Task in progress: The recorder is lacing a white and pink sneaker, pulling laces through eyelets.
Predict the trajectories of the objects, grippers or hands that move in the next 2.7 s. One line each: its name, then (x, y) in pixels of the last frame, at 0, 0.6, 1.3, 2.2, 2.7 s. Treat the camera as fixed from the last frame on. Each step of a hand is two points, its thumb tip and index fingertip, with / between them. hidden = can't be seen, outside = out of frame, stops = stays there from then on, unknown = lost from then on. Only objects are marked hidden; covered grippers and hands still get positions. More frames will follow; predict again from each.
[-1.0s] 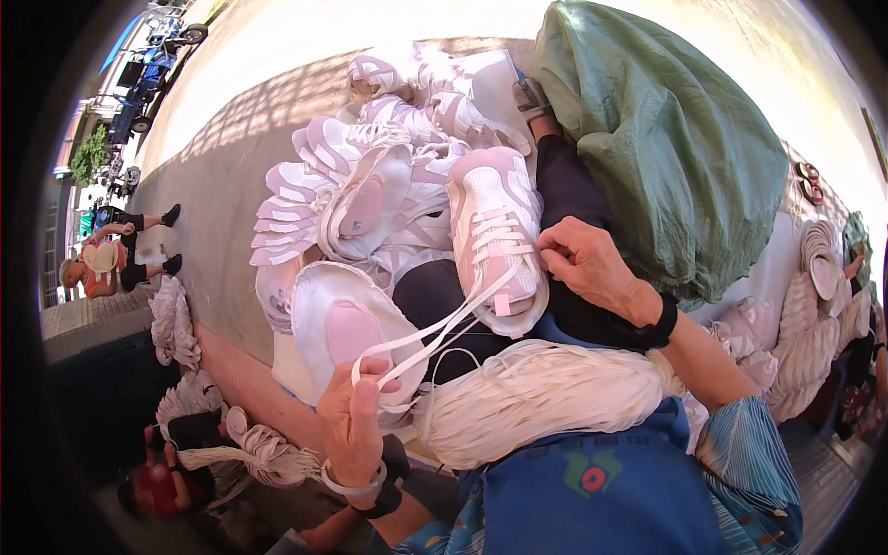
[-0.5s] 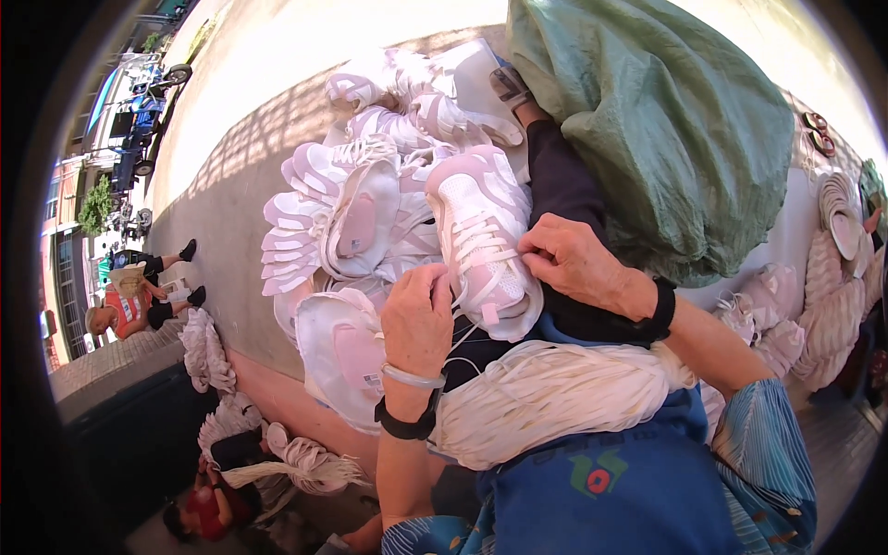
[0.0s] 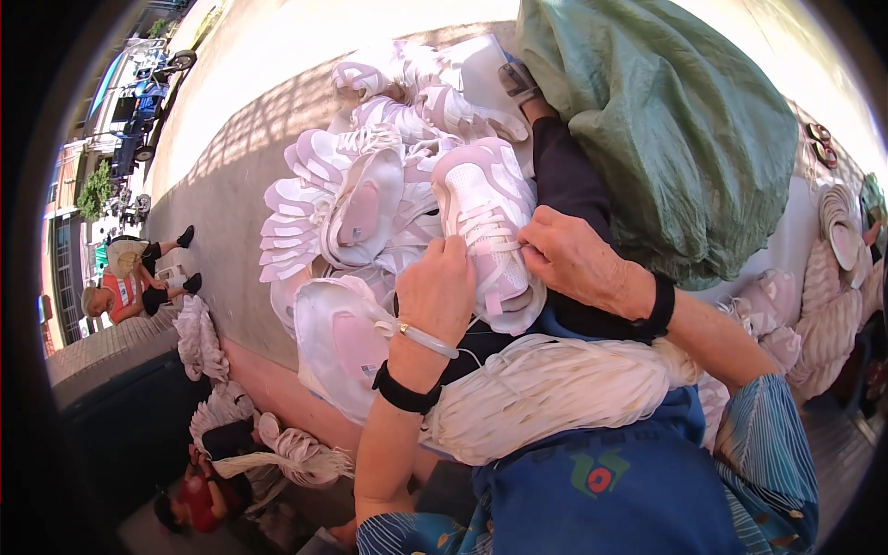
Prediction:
left hand: (465, 258)/(458, 257) (457, 255)/(452, 249) (456, 247)/(448, 244) (434, 248)/(441, 250) (462, 252)/(454, 265)
right hand: (530, 250)/(529, 245) (536, 227)/(539, 215) (531, 245)/(535, 238) stops

